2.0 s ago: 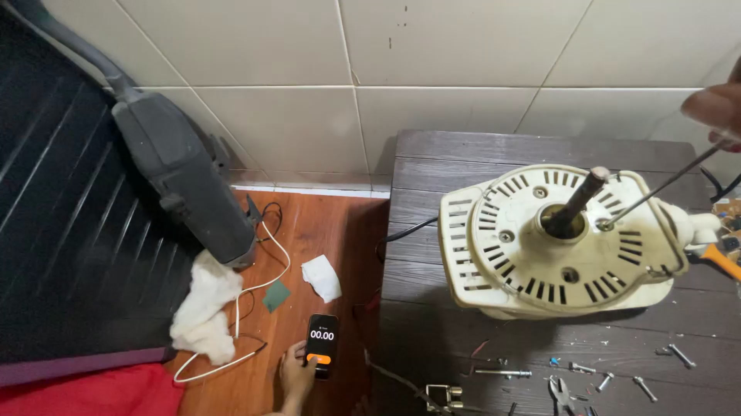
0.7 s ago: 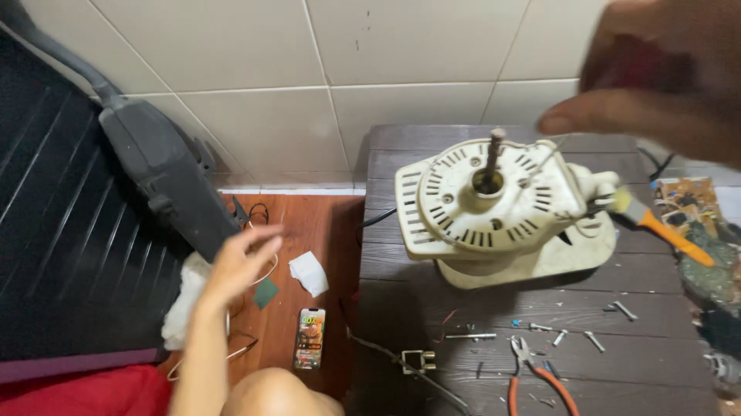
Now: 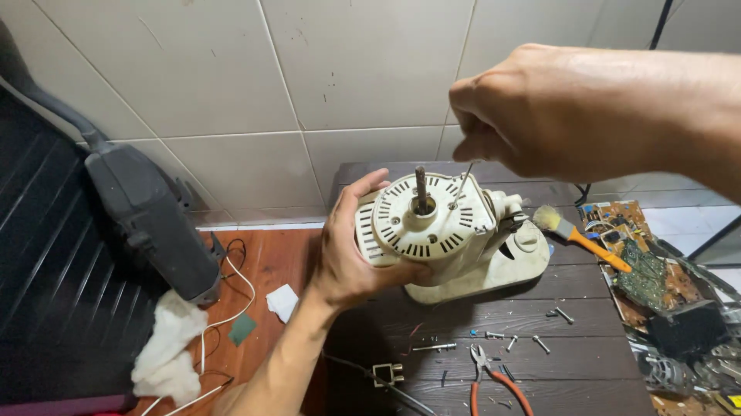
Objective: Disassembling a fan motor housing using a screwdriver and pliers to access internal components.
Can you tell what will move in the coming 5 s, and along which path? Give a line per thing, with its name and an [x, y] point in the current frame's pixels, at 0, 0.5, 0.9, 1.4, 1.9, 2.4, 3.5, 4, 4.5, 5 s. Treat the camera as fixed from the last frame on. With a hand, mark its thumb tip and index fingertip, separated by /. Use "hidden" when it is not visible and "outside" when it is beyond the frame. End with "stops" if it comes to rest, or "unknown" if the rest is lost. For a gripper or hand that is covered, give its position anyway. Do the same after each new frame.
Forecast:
red-handled screwdriver: [472, 162] [473, 158] [482, 155] [460, 146] [465, 153] [472, 150] [454, 144] [459, 140] [455, 162] [519, 122]
left hand: [424, 274]/[380, 175] [424, 276]/[374, 176] [424, 276]/[373, 177] [423, 275]/[372, 176] [423, 275]/[374, 176] [424, 276]/[375, 175] [427, 223]/[437, 200] [425, 224]/[434, 201] [437, 210]/[444, 199] [438, 200]/[443, 202]
right hand: [457, 155]/[502, 146] [462, 146]/[524, 134] [454, 147]/[561, 126] [454, 168]/[477, 149] [465, 164]/[476, 139] [445, 169]/[483, 130] [463, 160]/[444, 144] [454, 164]/[459, 134] [454, 154]/[442, 147] [506, 122]/[504, 113]

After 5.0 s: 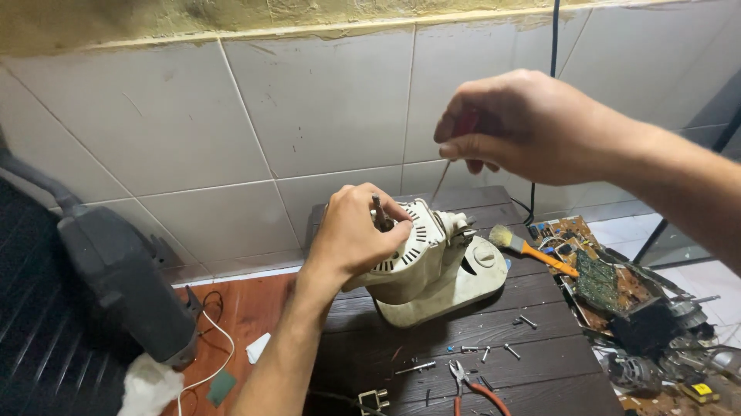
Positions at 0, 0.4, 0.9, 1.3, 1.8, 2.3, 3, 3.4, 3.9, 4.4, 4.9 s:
cream table fan body with motor housing: [412, 257] [412, 259] [407, 260] [407, 260] [401, 257] [403, 260] [436, 253] [446, 264] [456, 284] stops
red-handled screwdriver: [453, 154] [433, 177] [420, 178] [407, 187] [413, 186] [491, 189] [554, 274] [518, 310] [511, 346] [492, 351] [492, 349]
left hand: [402, 223]/[407, 225] [396, 230]/[405, 221] [396, 233]/[407, 225] [395, 241]/[403, 221] [385, 288]/[363, 194] [398, 303]/[353, 213] [440, 304]/[409, 221] [447, 327]/[450, 296] [443, 346]/[458, 336] [438, 347]/[466, 337] [452, 361]/[428, 275]
right hand: [443, 155]/[441, 148] [417, 178]/[429, 169] [405, 178]/[424, 167] [375, 175]/[440, 169] [413, 188]/[414, 190] [503, 196]/[494, 179] [551, 284]/[551, 276] [510, 324]/[511, 319] [497, 354]/[484, 338] [484, 354]/[471, 333] [485, 352]/[473, 331]

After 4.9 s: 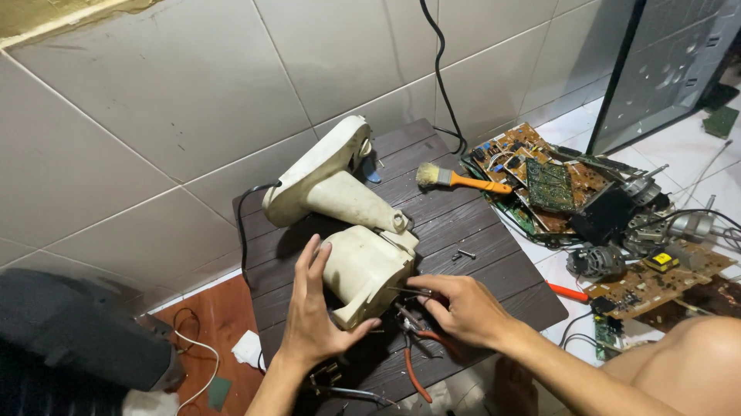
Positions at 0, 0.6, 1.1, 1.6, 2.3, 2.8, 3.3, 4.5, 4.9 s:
red-handled screwdriver: [428, 294] [409, 215] [405, 224] [394, 207] [390, 221] [397, 210] [396, 206] [434, 263] [419, 350]
left hand: [381, 321]/[327, 246] [372, 322]/[340, 243] [371, 323]/[343, 248] [368, 323]/[340, 248] [369, 324]/[340, 250] [368, 324]/[340, 249] [366, 326]/[339, 251] [372, 327]/[340, 254] [361, 330]/[348, 277]
right hand: [422, 299]/[408, 281] [387, 228]/[403, 212] [409, 220]/[389, 218] [380, 215]/[421, 222] [400, 221]/[405, 218] [386, 224]/[419, 224] [384, 217]/[412, 211] [431, 275]/[426, 269] [426, 363]/[418, 351]

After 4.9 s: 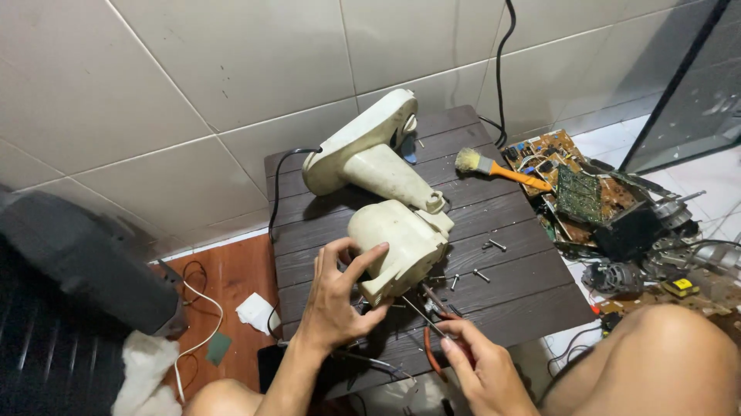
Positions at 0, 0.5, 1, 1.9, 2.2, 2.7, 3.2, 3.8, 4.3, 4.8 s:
cream table fan body with motor housing: [394, 224] [393, 223] [392, 222] [383, 196] stops
red-handled screwdriver: [440, 330] [431, 327] [429, 321] [414, 283] [413, 274] [422, 285] stops
left hand: [388, 301]/[385, 246] [383, 303]/[387, 249] [390, 298]/[387, 251] [386, 266]/[383, 222] [381, 266]/[382, 222] [385, 268]/[375, 216] [384, 260]/[346, 251] [408, 264]/[413, 267] [383, 259]/[365, 240] [381, 257]/[369, 246]
right hand: [447, 344]/[438, 331] [436, 333]/[423, 327] [428, 328]/[415, 315] [410, 279]/[392, 278] [410, 280]/[401, 271] [423, 279]/[418, 274] [418, 285]/[431, 283] [449, 285]/[438, 324] [442, 282]/[429, 311] [438, 287]/[436, 310]

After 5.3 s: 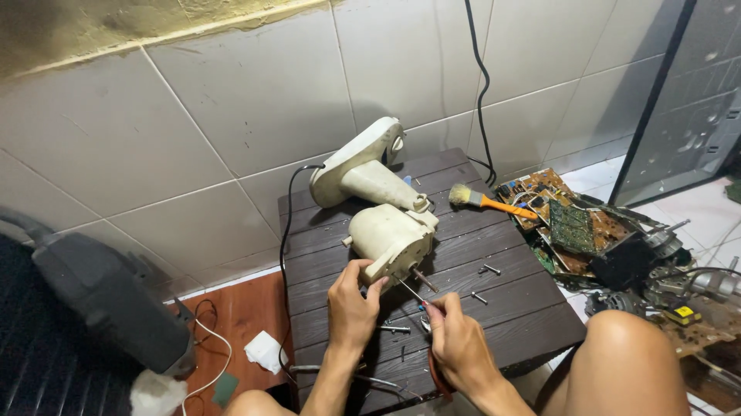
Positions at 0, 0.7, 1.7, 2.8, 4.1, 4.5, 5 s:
red-handled screwdriver: [426, 304] [427, 306] [424, 309] [425, 306] [448, 289] stops
left hand: [385, 278]/[375, 269] [385, 278]/[375, 268] [414, 293]/[421, 296] [415, 291]/[422, 286] [398, 270]/[393, 240] [402, 266]/[394, 242] [400, 266]/[398, 234]
right hand: [431, 310]/[433, 313] [428, 315]/[426, 301] [430, 318]/[446, 305] [432, 317]/[433, 303] [452, 292]/[445, 288] [451, 291]/[439, 298] [448, 295]/[438, 298]

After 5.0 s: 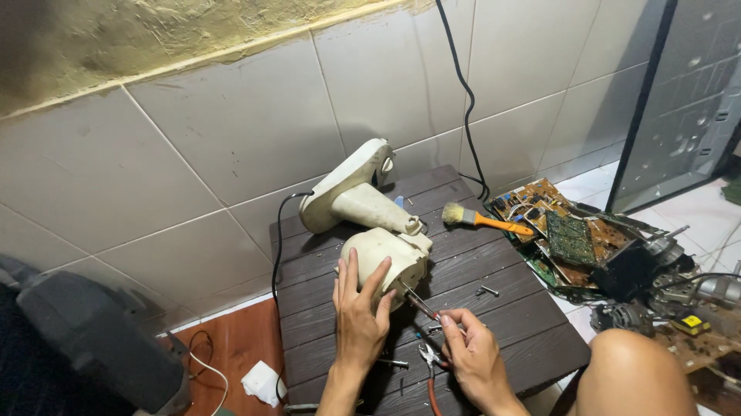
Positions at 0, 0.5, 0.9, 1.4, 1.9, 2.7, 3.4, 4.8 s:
red-handled screwdriver: [438, 317] [438, 318] [436, 312] [437, 307] [420, 298] [415, 289] [422, 292] [433, 308]
left hand: [392, 293]/[388, 260] [390, 294]/[390, 261] [391, 295]/[389, 261] [389, 296]/[389, 263] [390, 295]/[390, 266] [395, 293]/[396, 265] [394, 295]/[394, 265] [407, 291]/[414, 284]
right hand: [444, 321]/[434, 325] [443, 321]/[434, 327] [439, 308]/[419, 314] [436, 310]/[425, 305] [423, 308]/[408, 300] [421, 299]/[405, 285] [422, 293]/[411, 287] [436, 310]/[442, 296]

